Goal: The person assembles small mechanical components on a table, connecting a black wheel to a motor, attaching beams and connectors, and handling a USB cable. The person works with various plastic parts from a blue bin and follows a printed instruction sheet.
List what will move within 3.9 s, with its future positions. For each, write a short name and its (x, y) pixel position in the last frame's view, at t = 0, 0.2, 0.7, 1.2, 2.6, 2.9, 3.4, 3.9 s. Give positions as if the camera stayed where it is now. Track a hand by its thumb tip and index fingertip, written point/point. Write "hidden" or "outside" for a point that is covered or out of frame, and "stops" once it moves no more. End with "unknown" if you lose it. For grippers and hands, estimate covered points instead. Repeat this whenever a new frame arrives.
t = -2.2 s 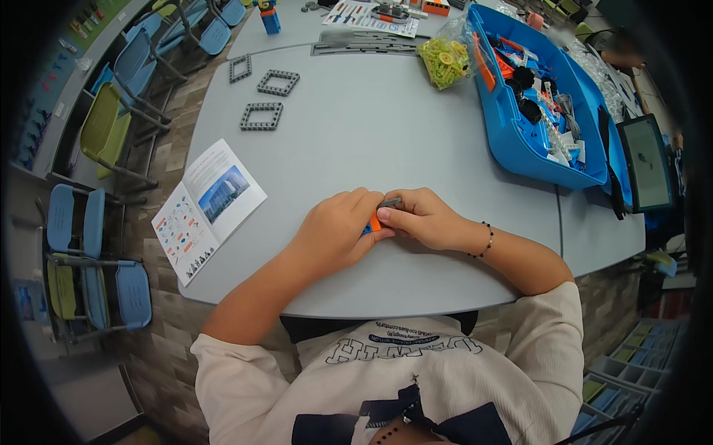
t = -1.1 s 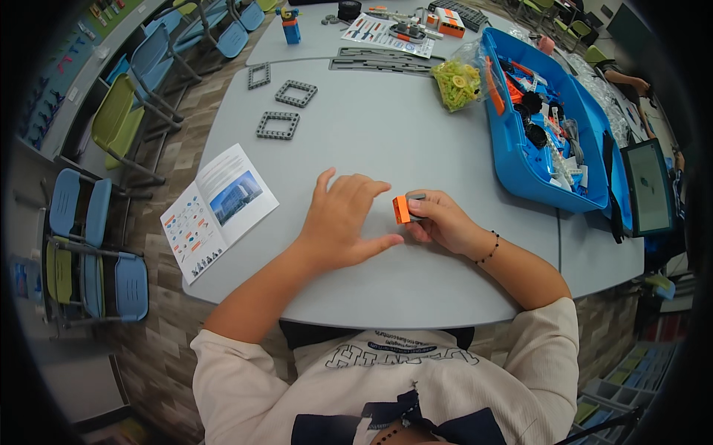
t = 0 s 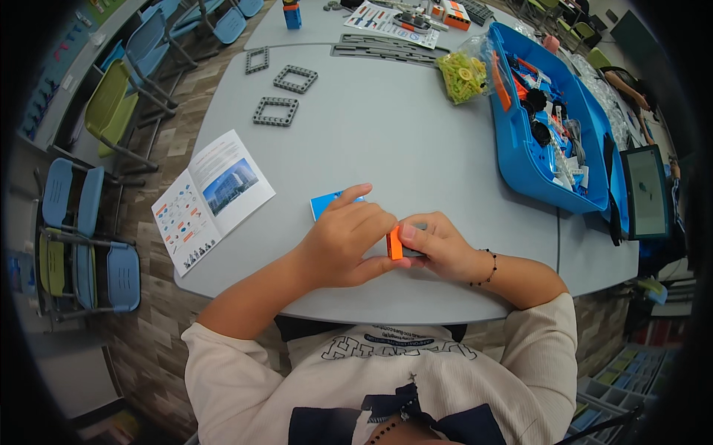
small orange block: (394, 243) (360, 231) (342, 195) (385, 233) (401, 242) (400, 244) (405, 244) (403, 251)
gray U-shaped connector: (414, 239) (432, 237) (428, 184) (427, 174) stops
small yellow-green pin: hidden (366, 213) (351, 183) hidden hidden hidden hidden hidden
left hand: (404, 264)/(393, 231) (375, 237)/(354, 202) (361, 219)/(354, 177) (394, 261)/(386, 224) (380, 239)/(389, 227) (383, 241)/(390, 229) (388, 244)/(397, 230) (387, 250)/(395, 237)
right hand: (401, 223)/(386, 248) (443, 192)/(435, 228) (414, 188)/(431, 197) (399, 236)/(410, 225) (397, 226)/(394, 249) (394, 227)/(396, 249) (402, 230)/(389, 247) (403, 236)/(382, 248)

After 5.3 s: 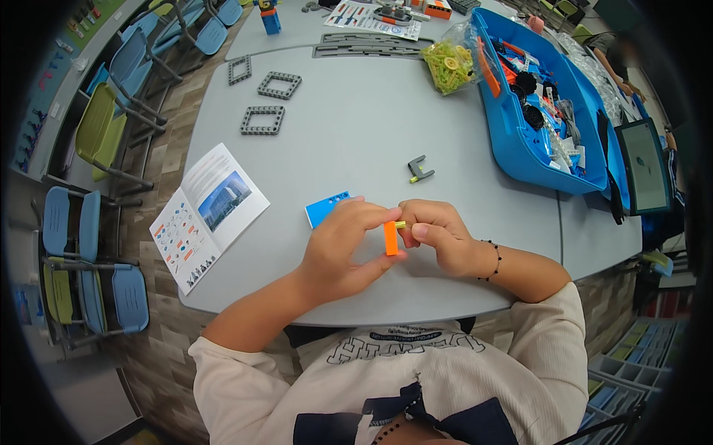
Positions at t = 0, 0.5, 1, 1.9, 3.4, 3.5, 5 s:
small orange block: (391, 238) (387, 216) (384, 219) (385, 230) (389, 238) (389, 238) (414, 225)
small yellow-green pin: (401, 225) hidden hidden hidden hidden hidden (380, 221)
left hand: (397, 255)/(396, 213) (383, 233)/(383, 204) (376, 222)/(378, 211) (378, 235)/(375, 227) (376, 240)/(367, 239) (376, 240)/(367, 240) (376, 230)/(379, 220)
right hand: (409, 229)/(407, 240) (390, 220)/(384, 225) (387, 222)/(391, 227) (375, 237)/(392, 236) (390, 237)/(385, 231) (388, 239)/(384, 233) (393, 222)/(401, 208)

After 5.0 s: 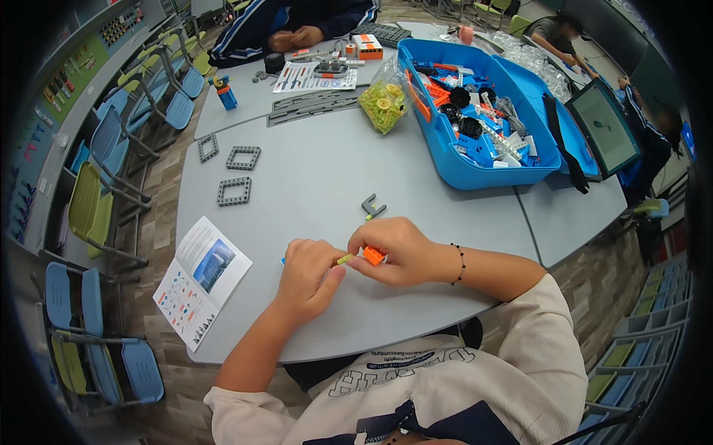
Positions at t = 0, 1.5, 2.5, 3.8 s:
small orange block: (373, 256) (356, 218) (331, 229) (316, 239)
blue rectangular block with holes: (283, 260) (316, 246) (320, 249) (310, 246)
left hand: (343, 268)/(345, 258) (328, 254)/(314, 233) (331, 257)/(320, 231) (323, 255)/(315, 235)
right hand: (355, 257)/(359, 244) (345, 208)/(337, 218) (334, 234)/(324, 230) (379, 221)/(382, 215)

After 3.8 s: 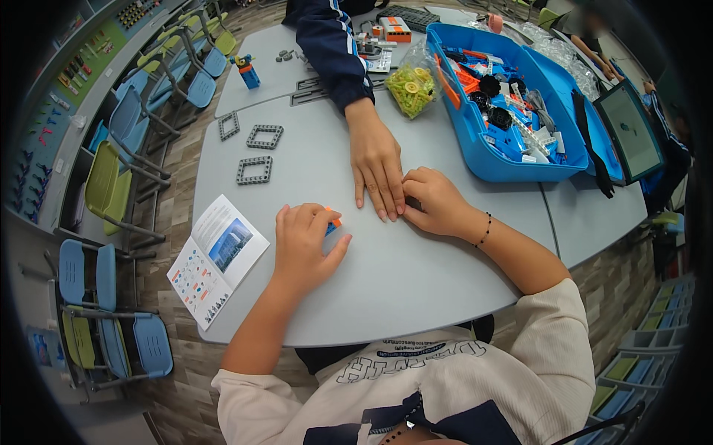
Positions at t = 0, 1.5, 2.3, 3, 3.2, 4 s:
blue rectangular block with holes: (330, 229) (318, 232) (306, 235) stops
gray U-shaped connector: hidden (336, 193) (333, 227) (330, 209) (330, 210) (336, 219)
left hand: (342, 239)/(335, 218) (329, 229)/(325, 216) (322, 218)/(327, 216) (323, 214)/(326, 205) (324, 216)/(326, 210) (331, 228)/(329, 229)
right hand: (401, 207)/(405, 201) (331, 205)/(335, 183) (333, 237)/(327, 213) (341, 221)/(333, 206) (344, 222)/(333, 209) (349, 230)/(336, 220)

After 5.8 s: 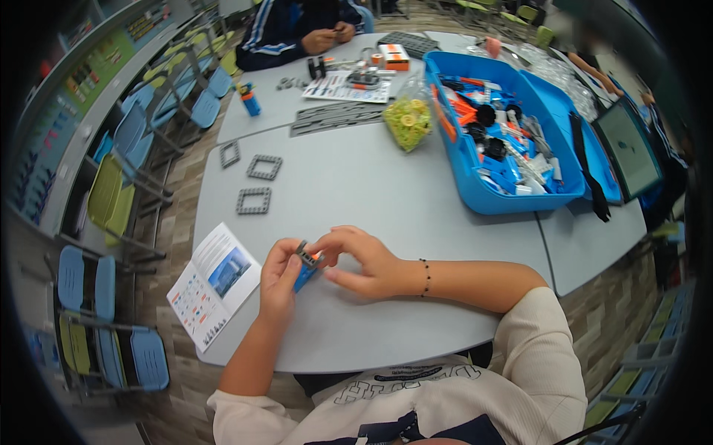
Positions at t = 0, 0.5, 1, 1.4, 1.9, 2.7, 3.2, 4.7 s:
gray U-shaped connector: (308, 256) (324, 274) (328, 270) (324, 266) (322, 264) (328, 271) (333, 291) (320, 276)
left hand: (295, 255)/(305, 248) (309, 261)/(331, 260) (320, 267)/(324, 267) (320, 264)/(321, 265) (315, 260)/(315, 264) (320, 270)/(317, 269) (329, 293)/(318, 288) (313, 290)/(304, 264)
right hand: (330, 269)/(317, 251) (330, 269)/(321, 261) (336, 265)/(331, 255) (324, 265)/(328, 253) (322, 258)/(323, 251) (330, 269)/(329, 259) (333, 291)/(333, 282) (331, 279)/(325, 253)

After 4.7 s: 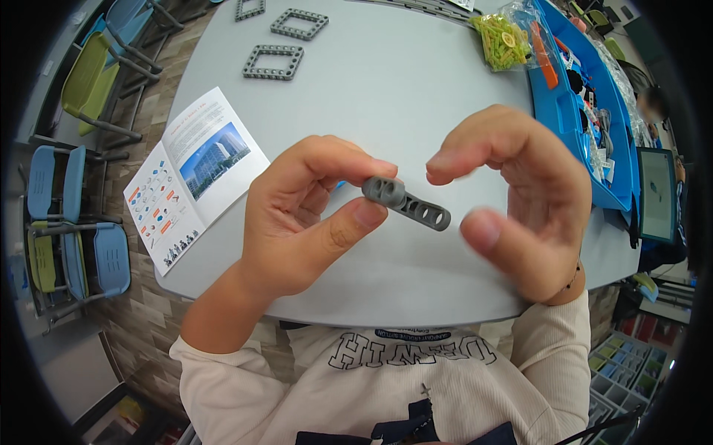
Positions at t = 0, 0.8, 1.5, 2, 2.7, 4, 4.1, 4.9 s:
gray U-shaped connector: (403, 201) (410, 264) (404, 259) (414, 236) (418, 273) (417, 282) (415, 279) (407, 238)
left hand: (380, 221)/(381, 172) (377, 252)/(388, 259) (379, 248)/(387, 243) (384, 236)/(394, 226) (388, 251)/(401, 264) (373, 267)/(387, 276) (372, 268)/(385, 276) (358, 228)/(388, 227)
right hand: (458, 223)/(444, 166) (414, 275)/(416, 289) (416, 259)/(422, 273) (420, 258)/(397, 203) (416, 296)/(407, 254) (409, 294)/(420, 260) (408, 293)/(419, 259) (397, 252)/(397, 232)

